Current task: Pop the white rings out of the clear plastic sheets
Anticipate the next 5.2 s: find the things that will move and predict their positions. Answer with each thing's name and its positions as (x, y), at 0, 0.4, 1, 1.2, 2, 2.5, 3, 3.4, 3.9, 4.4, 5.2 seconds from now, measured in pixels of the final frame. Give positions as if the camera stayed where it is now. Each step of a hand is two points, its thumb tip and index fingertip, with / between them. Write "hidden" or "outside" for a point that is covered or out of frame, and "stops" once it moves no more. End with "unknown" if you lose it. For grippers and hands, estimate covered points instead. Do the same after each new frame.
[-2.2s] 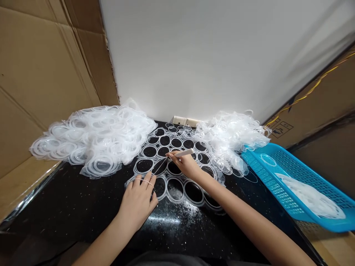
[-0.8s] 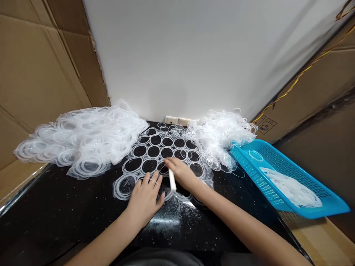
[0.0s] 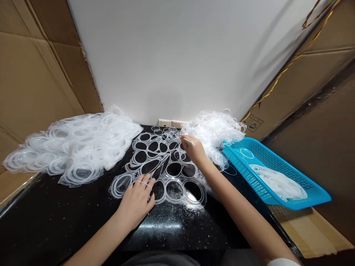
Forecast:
white-handled craft knife: (187, 140) (190, 163) (188, 166) (188, 166) (232, 141) (208, 157) (204, 163) (201, 167) (195, 181) (255, 152) (217, 223)
bunch of thin white rings: (144, 184) (158, 178) (160, 183) (161, 184) (159, 182) (172, 172) (168, 153) (174, 173) (174, 176) (171, 172) (75, 142)
left hand: (151, 192)/(154, 179) (165, 184)/(168, 170) (170, 191)/(171, 179) (170, 191)/(171, 179) (165, 191)/(167, 178) (188, 170)/(187, 165) (177, 155)/(181, 147) (177, 182)/(184, 176) (179, 185)/(183, 176) (177, 179)/(180, 173) (94, 141)/(98, 127)
right hand: (179, 140)/(175, 142) (178, 163)/(174, 167) (175, 169)/(171, 173) (175, 168)/(171, 172) (223, 135)/(218, 134) (196, 160)/(185, 163) (191, 165)/(185, 169) (189, 169)/(186, 175) (185, 176)/(180, 176) (234, 144)/(224, 143) (198, 201)/(186, 194)

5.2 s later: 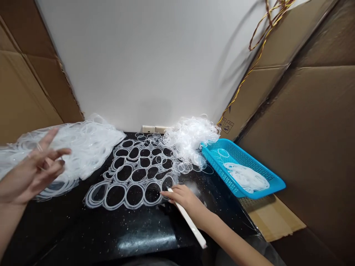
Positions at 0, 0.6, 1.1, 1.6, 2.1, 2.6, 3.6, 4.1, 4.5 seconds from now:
white-handled craft knife: (186, 217) (201, 221) (207, 177) (195, 173) (183, 165) (180, 175) (173, 149) (163, 163) (163, 165)
clear plastic sheet of white rings: (139, 168) (138, 172) (135, 178) stops
bunch of thin white rings: (42, 150) (35, 158) (28, 164) (161, 170) (156, 179) (155, 179) (136, 159) (135, 169) (138, 172)
right hand: (171, 199)/(161, 195) (178, 205)/(170, 201) (187, 175)/(178, 175) (187, 163)/(184, 161) (169, 162)/(167, 170) (166, 170)/(165, 175) (162, 145)/(155, 156) (153, 159)/(149, 170) (152, 161)/(150, 171)

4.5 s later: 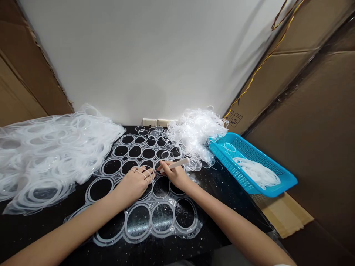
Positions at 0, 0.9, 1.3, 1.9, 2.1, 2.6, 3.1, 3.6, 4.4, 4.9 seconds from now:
white-handled craft knife: (172, 165) (181, 160) (198, 149) (156, 163) (157, 163) (155, 173) (184, 142) (158, 135) (143, 141) (139, 155)
clear plastic sheet of white rings: (144, 179) (144, 179) (143, 180) (144, 180) (143, 180) (143, 181) (143, 179) (137, 182) stops
bunch of thin white rings: (144, 172) (144, 172) (141, 167) (131, 180) (131, 180) (131, 181) (130, 178) (107, 155) (101, 157) (109, 161)
left hand: (147, 181)/(156, 176) (146, 179)/(155, 174) (141, 175)/(154, 171) (129, 187)/(143, 179) (127, 188)/(141, 178) (127, 190)/(140, 179) (126, 192)/(143, 183) (113, 154)/(127, 147) (111, 150)/(108, 159) (115, 161)/(122, 153)
right hand: (160, 161)/(158, 172) (169, 154)/(166, 154) (190, 141)/(175, 150) (142, 161)/(137, 171) (144, 161)/(139, 172) (139, 170)/(137, 175) (174, 136)/(170, 137) (141, 133)/(133, 144) (130, 138)/(120, 148) (127, 154)/(124, 166)

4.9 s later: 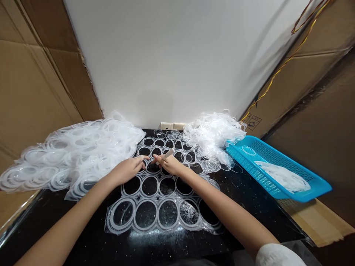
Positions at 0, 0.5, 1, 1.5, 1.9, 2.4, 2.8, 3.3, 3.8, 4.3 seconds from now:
white-handled craft knife: (164, 157) (164, 158) (160, 162) (159, 163) (157, 169) (184, 139) (165, 135) (158, 143) (154, 156) (148, 160)
bunch of thin white rings: (138, 161) (138, 174) (139, 177) (138, 177) (138, 177) (137, 175) (126, 150) (113, 147) (129, 165) (126, 176)
left hand: (143, 161)/(148, 154) (141, 179)/(145, 179) (139, 183)/(145, 179) (140, 185)/(145, 180) (138, 184)/(144, 182) (138, 183)/(146, 178) (137, 146)/(142, 142) (121, 140)/(125, 138) (132, 172)/(136, 175) (126, 181)/(130, 183)
right hand: (153, 155)/(150, 166) (152, 154)/(148, 167) (149, 160)/(147, 171) (149, 161)/(147, 172) (145, 167)/(146, 175) (175, 133)/(171, 139) (150, 133)/(142, 145) (150, 137)/(139, 151) (144, 153)/(141, 166) (139, 160)/(134, 169)

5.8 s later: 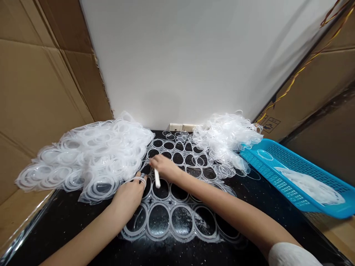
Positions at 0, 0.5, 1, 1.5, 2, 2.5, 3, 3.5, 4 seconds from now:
white-handled craft knife: (156, 175) (186, 133) (180, 149) (170, 157) (164, 157) (164, 163) (164, 169) (164, 154) (169, 153)
bunch of thin white rings: (136, 180) (137, 177) (142, 157) (148, 180) (149, 183) (148, 181) (146, 179) (140, 166) (140, 164)
left hand: (135, 187)/(144, 178) (139, 184)/(145, 178) (149, 164)/(148, 167) (154, 185)/(158, 174) (152, 189)/(158, 176) (154, 189)/(158, 175) (154, 187)/(156, 175) (148, 170)/(147, 170) (151, 162)/(150, 170)
right hand: (150, 163)/(151, 163) (178, 132)/(175, 141) (171, 144)/(164, 157) (159, 166)/(155, 165) (155, 169)/(151, 169) (153, 171)/(149, 172) (150, 168)/(143, 167) (150, 163)/(145, 163) (152, 157)/(147, 158)

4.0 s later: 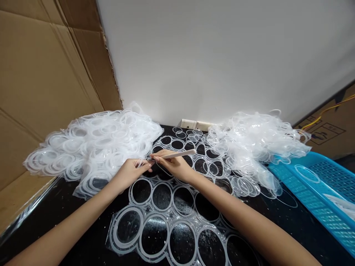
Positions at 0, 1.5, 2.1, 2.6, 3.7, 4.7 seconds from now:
white-handled craft knife: (175, 155) (180, 161) (173, 176) (195, 140) (232, 118) (184, 146)
bunch of thin white rings: (141, 163) (140, 164) (139, 164) (139, 165) (124, 151) (142, 167)
left hand: (154, 164)/(151, 171) (157, 164)/(154, 167) (155, 162)/(152, 167) (155, 164)/(155, 164) (136, 150)/(139, 150) (152, 163)/(155, 160)
right hand: (155, 158)/(150, 157) (158, 160)/(151, 157) (154, 166)/(146, 159) (180, 138)/(176, 135) (211, 120)/(200, 122) (169, 148)/(162, 150)

